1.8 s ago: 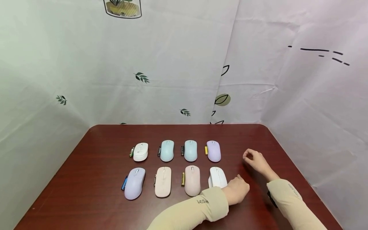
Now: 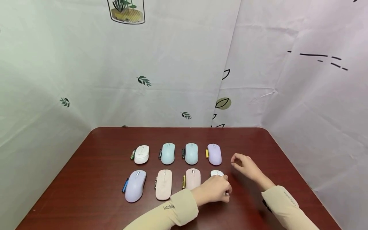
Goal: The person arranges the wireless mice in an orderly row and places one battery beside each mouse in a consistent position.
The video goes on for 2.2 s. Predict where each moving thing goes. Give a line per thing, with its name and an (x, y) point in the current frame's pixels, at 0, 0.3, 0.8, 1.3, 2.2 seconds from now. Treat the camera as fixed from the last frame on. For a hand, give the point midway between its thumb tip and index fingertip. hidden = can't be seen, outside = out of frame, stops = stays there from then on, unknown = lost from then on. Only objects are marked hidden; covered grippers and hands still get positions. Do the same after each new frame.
small dark battery: (227, 193) (218, 190) (211, 184) hidden hidden
white ergonomic wireless mouse: (217, 174) (217, 174) (221, 185) stops
left hand: (227, 199) (218, 195) (212, 187) (207, 190) (207, 194)
right hand: (231, 166) (224, 172) (216, 185) stops

